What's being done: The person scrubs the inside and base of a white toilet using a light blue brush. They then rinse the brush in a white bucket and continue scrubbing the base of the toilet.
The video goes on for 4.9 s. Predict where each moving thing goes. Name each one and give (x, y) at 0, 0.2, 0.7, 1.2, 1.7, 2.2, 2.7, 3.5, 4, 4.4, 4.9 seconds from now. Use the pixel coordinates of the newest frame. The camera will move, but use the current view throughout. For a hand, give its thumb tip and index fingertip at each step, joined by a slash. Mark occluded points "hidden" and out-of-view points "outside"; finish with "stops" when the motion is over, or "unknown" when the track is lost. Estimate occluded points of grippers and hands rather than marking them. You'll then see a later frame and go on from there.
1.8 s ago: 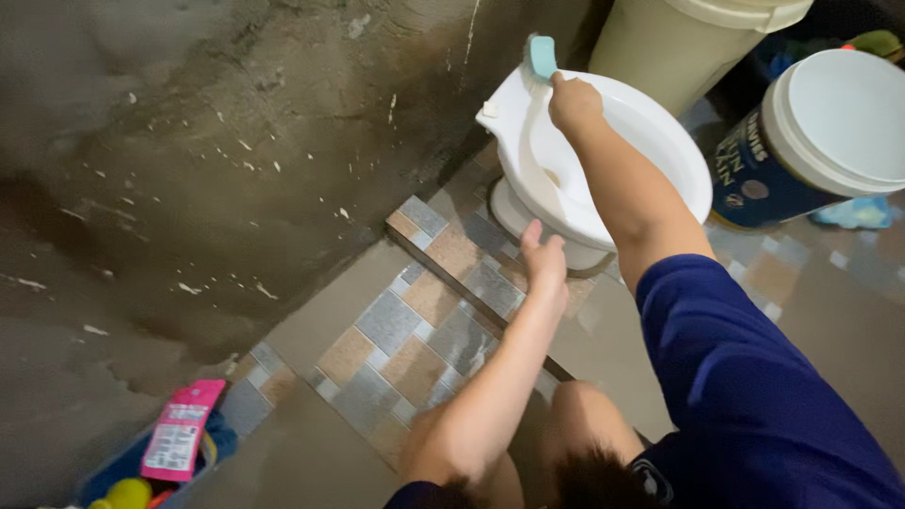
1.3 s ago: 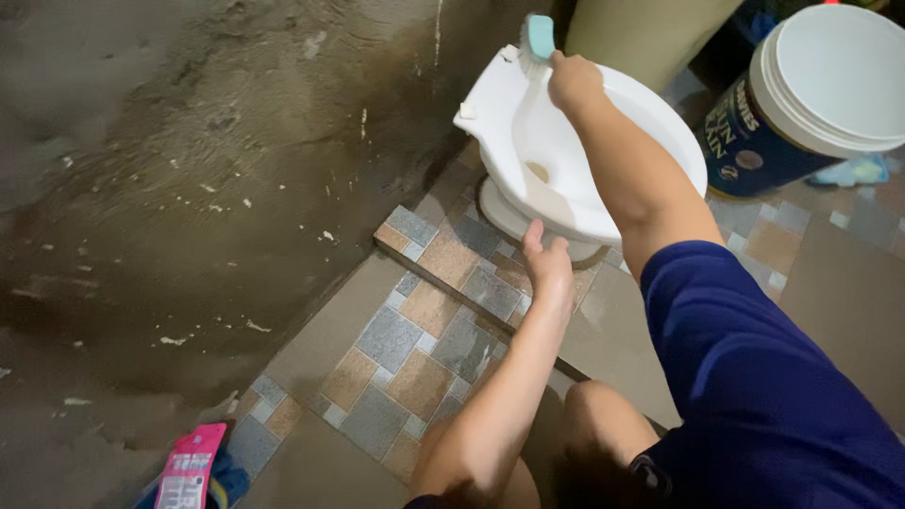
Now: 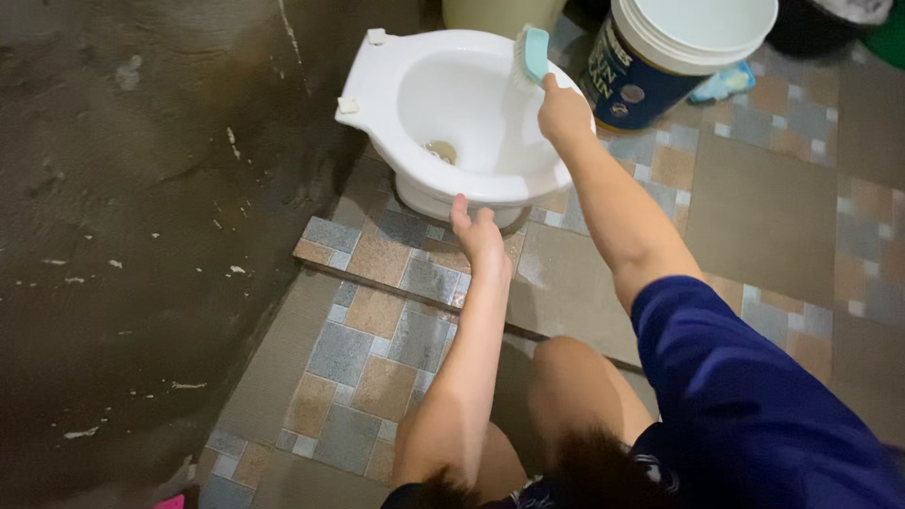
light blue scrub brush: (536, 57) (579, 99) (548, 115) (478, 92) (470, 86) (472, 109) (499, 120) (528, 120) (506, 105) (534, 125) (511, 140)
left hand: (488, 213)/(460, 196) (486, 210)/(460, 193) (496, 208)/(468, 191) (517, 214)/(486, 189) (521, 206)/(489, 180) (521, 206)/(489, 183) (516, 205)/(485, 181) (523, 205)/(492, 179) (500, 215)/(479, 169) (505, 231)/(491, 181) (491, 163)/(458, 141)
right hand: (555, 100)/(553, 80) (594, 148)/(591, 121) (574, 135)/(575, 120) (528, 111)/(508, 99) (529, 101)/(502, 87) (516, 110)/(493, 104) (541, 116)/(517, 112) (569, 108)/(562, 115) (551, 124)/(545, 132) (574, 161)/(563, 163) (555, 155)/(551, 161)

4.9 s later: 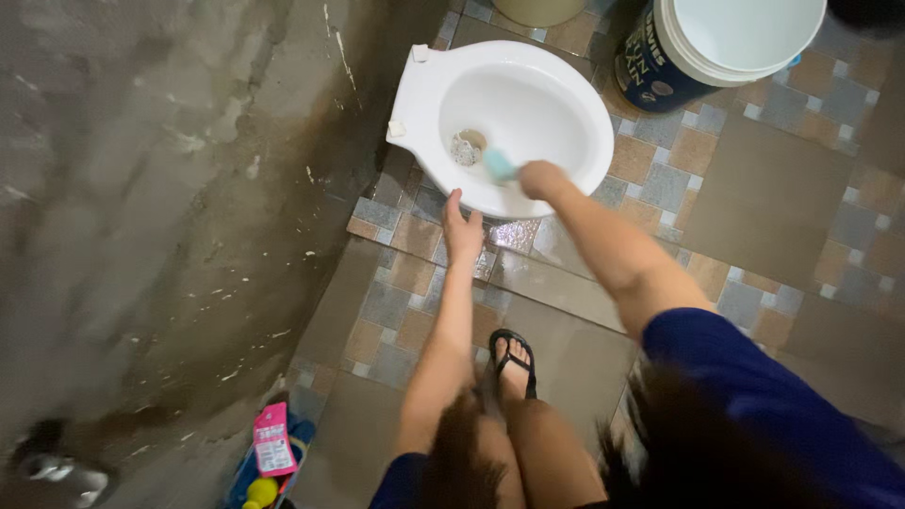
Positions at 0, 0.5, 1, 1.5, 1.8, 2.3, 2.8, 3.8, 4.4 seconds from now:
light blue scrub brush: (501, 167) (509, 122) (494, 116) (484, 116) (506, 126) (506, 133) (473, 147) (466, 115) (525, 121)
left hand: (476, 213)/(456, 192) (447, 174)/(428, 152) (443, 144)/(428, 117) (438, 142)/(419, 117) (434, 145)/(417, 119) (426, 161)/(410, 136) (425, 169)/(411, 142) (424, 182)/(406, 160) (423, 176)/(403, 155)
right hand: (531, 184)/(528, 184) (541, 137)/(532, 124) (529, 131)/(519, 117) (520, 127)/(506, 114) (539, 126)/(526, 122) (540, 137)/(526, 130) (505, 162)/(496, 156) (478, 125)/(476, 124) (555, 136)/(547, 127)

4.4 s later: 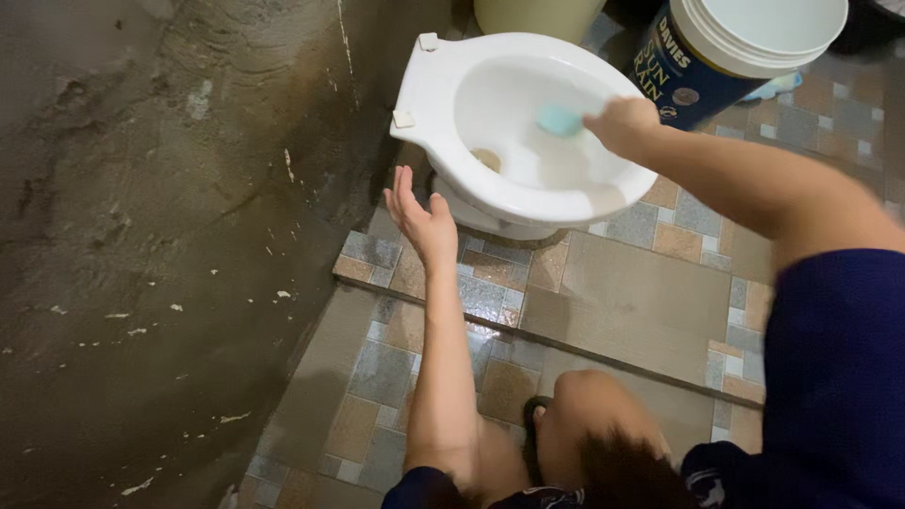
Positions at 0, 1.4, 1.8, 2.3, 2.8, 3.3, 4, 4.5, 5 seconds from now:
light blue scrub brush: (560, 122) (486, 155) (493, 152) (489, 155) (486, 146) (481, 155) (509, 148) (489, 150) (504, 135)
left hand: (436, 197)/(405, 167) (456, 199)/(429, 167) (457, 201)/(433, 167) (459, 200)/(432, 165) (461, 198)/(436, 164) (466, 198)/(438, 165) (450, 196)/(423, 163) stops
right hand: (606, 131)/(589, 127) (529, 158)/(515, 155) (523, 146)/(526, 146) (504, 159)/(507, 165) (500, 155)/(501, 157) (507, 140)/(509, 141) (512, 120)/(512, 124) (523, 143)/(523, 142) (535, 131)/(531, 134)

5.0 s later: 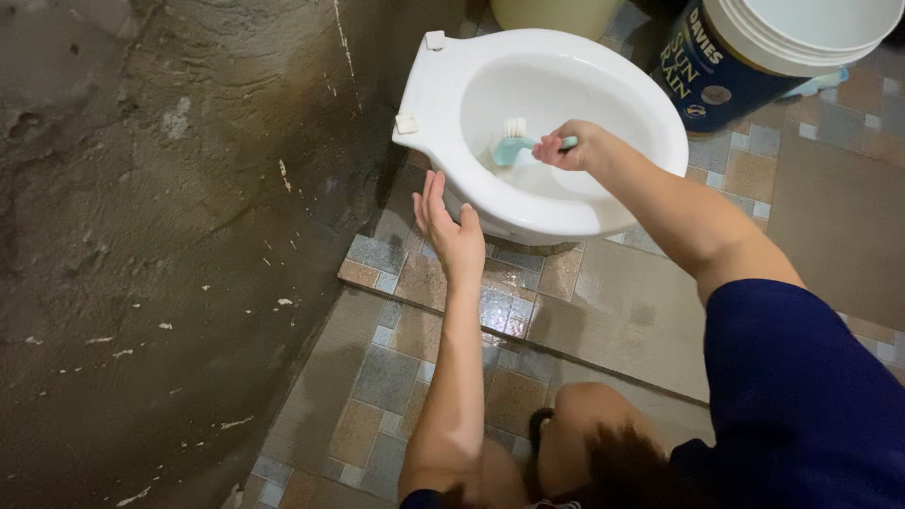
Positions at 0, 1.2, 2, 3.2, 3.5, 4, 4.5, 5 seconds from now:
light blue scrub brush: (515, 146) (503, 152) (514, 164) (503, 167) (496, 152) (573, 158) (605, 160) (622, 170)
left hand: (466, 210)/(440, 175) (465, 212)/(439, 175) (462, 218)/(434, 183) (457, 222)/(429, 189) (457, 215)/(431, 182) (462, 212)/(438, 176) (470, 210)/(446, 173) (479, 204)/(456, 167)
right hand: (546, 143)/(543, 145) (517, 148)/(518, 154) (547, 142)/(550, 144) (527, 161)/(527, 163) (535, 145)/(532, 148) (621, 155)/(616, 149) (664, 150)/(646, 143) (679, 184)/(670, 170)

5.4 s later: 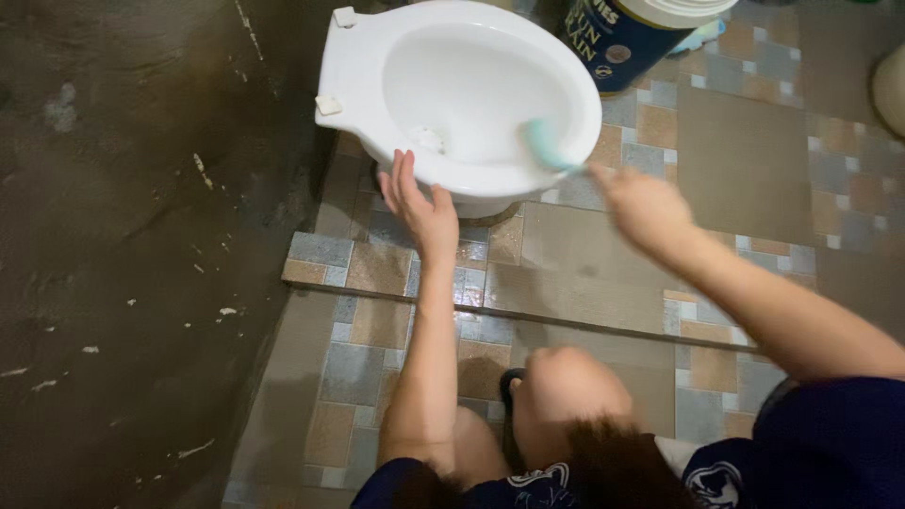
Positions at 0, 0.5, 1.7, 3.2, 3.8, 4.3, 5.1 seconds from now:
light blue scrub brush: (546, 148) (546, 151) (395, 125) (322, 100) (380, 56) (391, 36) (366, 32)
left hand: (437, 187)/(407, 152) (435, 182)/(409, 146) (400, 194)/(357, 171) (404, 194)/(362, 171) (406, 196)/(363, 173) (401, 196)/(355, 173) (398, 203)/(353, 179)
right hand: (618, 190)/(595, 167) (615, 198)/(596, 176) (470, 153)/(442, 132) (379, 103)/(373, 89) (412, 20)/(437, 21) (435, 32)/(453, 32) (414, 51)/(406, 37)

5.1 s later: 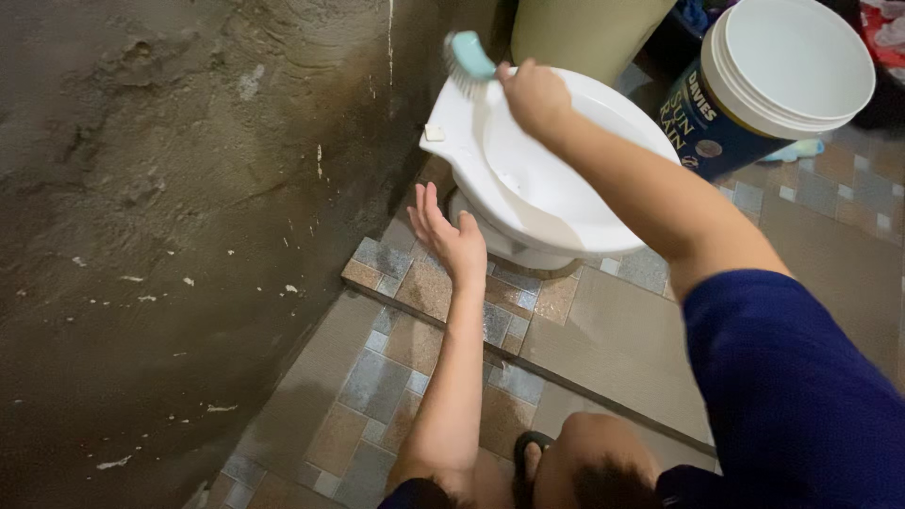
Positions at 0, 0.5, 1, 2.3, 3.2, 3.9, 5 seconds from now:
light blue scrub brush: (471, 59) (479, 46) (464, 46) (490, 71) (643, 90) (671, 97) (617, 143)
left hand: (463, 216)/(429, 185) (465, 213)/(432, 185) (466, 216)/(433, 186) (469, 210)/(435, 181) (484, 209)/(453, 178) (472, 206)/(440, 178) (471, 200)/(441, 169)
right hand: (510, 83)/(504, 70) (509, 59)/(516, 67) (508, 62)/(503, 52) (534, 95)/(534, 92) (664, 131)/(663, 121) (693, 143)/(694, 129) (667, 169)/(653, 147)

